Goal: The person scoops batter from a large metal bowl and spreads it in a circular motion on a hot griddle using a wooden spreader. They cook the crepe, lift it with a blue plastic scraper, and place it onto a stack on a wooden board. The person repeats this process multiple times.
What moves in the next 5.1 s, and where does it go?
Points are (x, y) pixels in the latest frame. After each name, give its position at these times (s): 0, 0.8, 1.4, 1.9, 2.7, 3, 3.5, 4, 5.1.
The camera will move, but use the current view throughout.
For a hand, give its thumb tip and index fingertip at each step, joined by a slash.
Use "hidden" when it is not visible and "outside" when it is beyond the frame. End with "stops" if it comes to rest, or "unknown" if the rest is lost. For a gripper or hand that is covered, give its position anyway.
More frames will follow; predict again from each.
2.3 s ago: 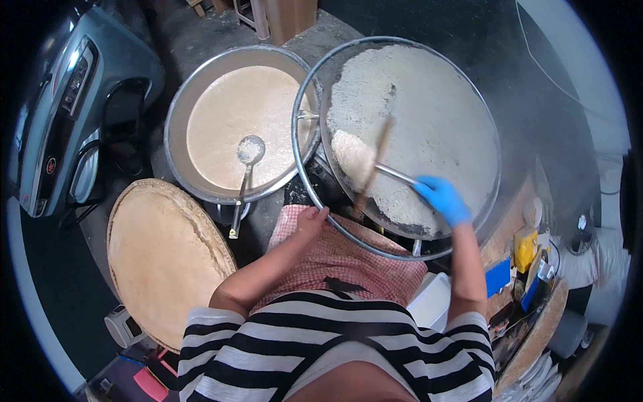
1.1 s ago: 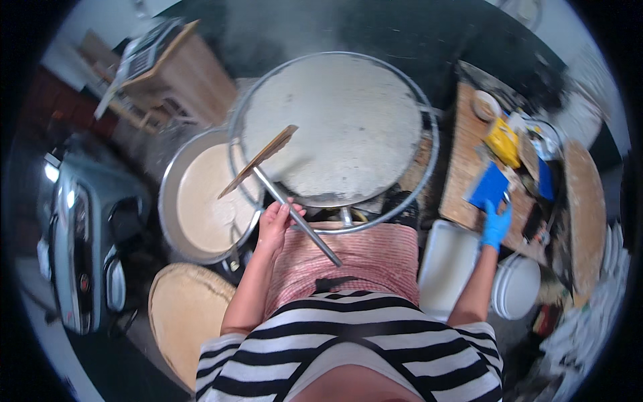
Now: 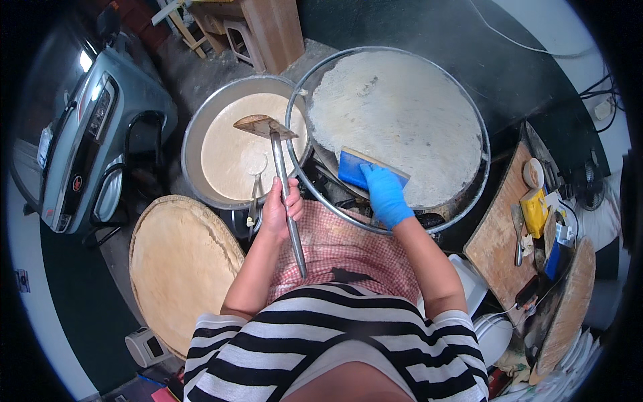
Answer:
wooden T-shaped spreader with metal handle: (276, 144) (310, 156) (339, 179) (293, 170) (278, 160) (276, 160) (273, 128) (360, 140) (351, 116)
blue plastic scraper: (370, 172) (398, 167) (394, 214) (417, 117) (343, 96) (343, 80) (326, 121) (433, 156) (487, 150)
left hand: (274, 178)/(295, 183) (297, 178)/(319, 194) (327, 188)/(334, 214) (282, 186)/(298, 206) (270, 179)/(289, 194) (269, 180)/(288, 194) (269, 157)/(290, 164) (348, 168)/(357, 182) (341, 155)/(355, 165)
right hand: (376, 184)/(366, 169) (414, 187)/(408, 167) (411, 203)/(397, 194) (428, 134)/(424, 125) (362, 103)/(354, 98) (363, 89)/(360, 91) (354, 136)/(340, 127) (446, 188)/(434, 154) (491, 169)/(483, 148)

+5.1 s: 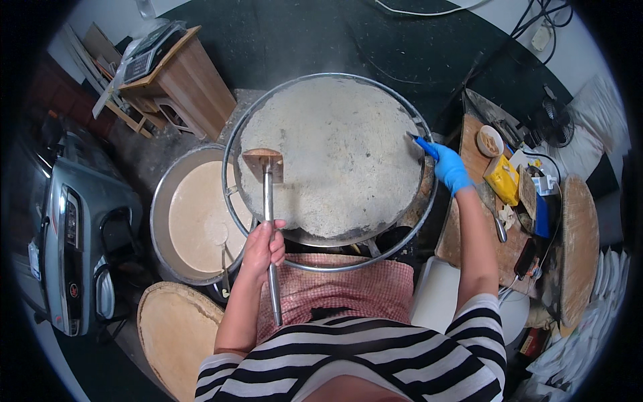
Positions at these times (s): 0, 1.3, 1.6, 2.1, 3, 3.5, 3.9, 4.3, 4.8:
wooden T-shaped spreader with metal handle: (267, 177) (256, 198) (256, 198) (302, 186) (441, 288) (433, 293) stops
blue plastic scraper: (424, 147) (416, 160) (413, 210) (379, 254) (439, 310) (446, 308) (424, 253) (340, 208) (351, 212)
round rotating griddle with metal ring: (330, 165) (330, 165) (330, 165) (330, 165) (332, 162) (330, 165) (324, 169) (317, 172) (317, 172)
left hand: (267, 221)/(285, 223) (258, 236)/(275, 238) (259, 238)/(277, 240) (325, 222)/(328, 210) (256, 234)/(265, 236) (274, 242)/(280, 245) (327, 269)/(330, 270) (276, 275)/(280, 274) (273, 275)/(278, 276)
right hand: (438, 161)/(422, 143) (435, 162)/(424, 156) (427, 214)/(421, 208) (395, 252)/(385, 242) (447, 312)/(436, 311) (453, 311)/(445, 304) (430, 267)/(431, 252) (361, 223)/(348, 202) (373, 222)/(361, 206)

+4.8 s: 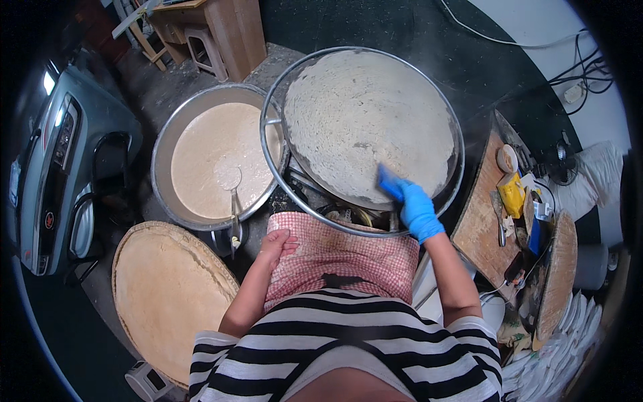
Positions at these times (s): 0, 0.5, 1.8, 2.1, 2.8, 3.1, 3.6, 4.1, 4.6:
blue plastic scraper: (389, 182) (381, 169) (397, 190) (384, 183) (344, 204) (384, 207) (397, 196) (377, 193) (382, 168)
left hand: (287, 231)/(291, 233) (286, 229)/(290, 232) (291, 201)/(295, 204) (310, 205)/(313, 210) (339, 235)/(340, 234) (318, 235)/(322, 236) (316, 239)/(319, 240) (308, 234)/(312, 234) (290, 225)/(295, 227)
right hand: (407, 196)/(399, 178) (395, 186)/(388, 174) (394, 207)/(396, 185) (387, 202)/(387, 191) (350, 223)/(349, 197) (379, 216)/(380, 201) (402, 218)/(401, 202) (391, 213)/(384, 192) (394, 184)/(391, 169)

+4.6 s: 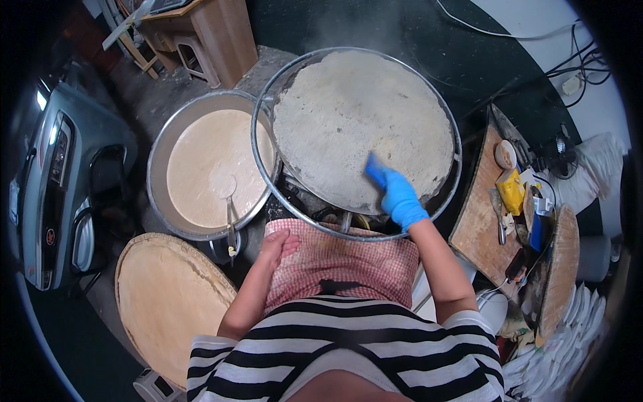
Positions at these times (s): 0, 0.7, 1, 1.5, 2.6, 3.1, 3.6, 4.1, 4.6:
blue plastic scraper: (376, 171) (325, 117) (324, 132) (432, 160) (363, 224) (344, 190) (390, 204) (399, 231) (402, 243)
left hand: (286, 232)/(291, 233) (287, 231)/(292, 233) (284, 231)/(289, 233) (283, 230)/(287, 232) (284, 227)/(287, 229) (286, 227)/(288, 228) (275, 191)/(280, 194) (286, 193)/(290, 197) (351, 236)/(352, 241)
right hand: (389, 187)/(385, 171) (322, 133)/(321, 126) (339, 146)/(339, 141) (436, 158)/(445, 159) (371, 238)/(361, 222) (344, 199)/(343, 197) (397, 213)/(394, 205) (404, 247)/(400, 236) (404, 257)/(407, 243)

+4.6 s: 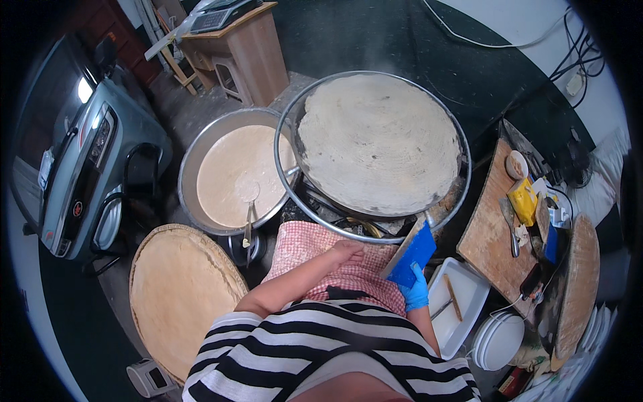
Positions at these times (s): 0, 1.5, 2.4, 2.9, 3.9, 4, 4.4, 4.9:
blue plastic scraper: (410, 252) (412, 254) (411, 255) (398, 232) (362, 181) (370, 192) (394, 168) (401, 174)
left hand: (361, 243)/(362, 249) (301, 223)/(305, 225) stops
right hand: (411, 266)/(416, 253) (416, 262)/(420, 252) (412, 263)/(420, 250) (401, 247)/(399, 236) (380, 193)/(382, 188) (388, 202)/(390, 198) (409, 183)/(407, 175) (414, 193)/(408, 181)

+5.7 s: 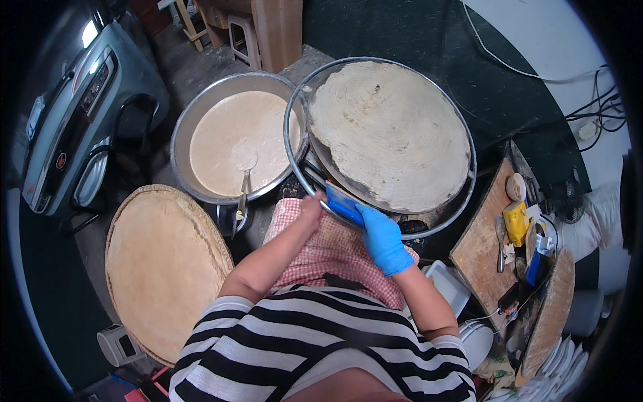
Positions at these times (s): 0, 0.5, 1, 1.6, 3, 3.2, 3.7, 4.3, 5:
blue plastic scraper: (345, 205) (344, 213) (325, 176) (318, 143) (319, 113) (318, 113) (338, 108) (365, 99) hidden
large thin crepe: (389, 136) (389, 136) (389, 136) (390, 132) (395, 129) (398, 128) (408, 126) (419, 131) (418, 123)
left hand: (320, 193)/(323, 197) (332, 226)/(332, 226) (294, 190)/(291, 188) (343, 216)/(347, 224) (311, 177)/(314, 185) (331, 205)/(337, 211) (323, 197)/(329, 207) (333, 232)/(335, 240) (302, 223)/(307, 228)
right hand: (368, 221)/(360, 204) (366, 228)/(359, 211) (344, 192)/(335, 176) (337, 159)/(333, 149) (334, 125)/(332, 124) (335, 124)/(334, 123) (353, 121)/(352, 119) (378, 102)/(378, 104) (402, 106)/(406, 107)

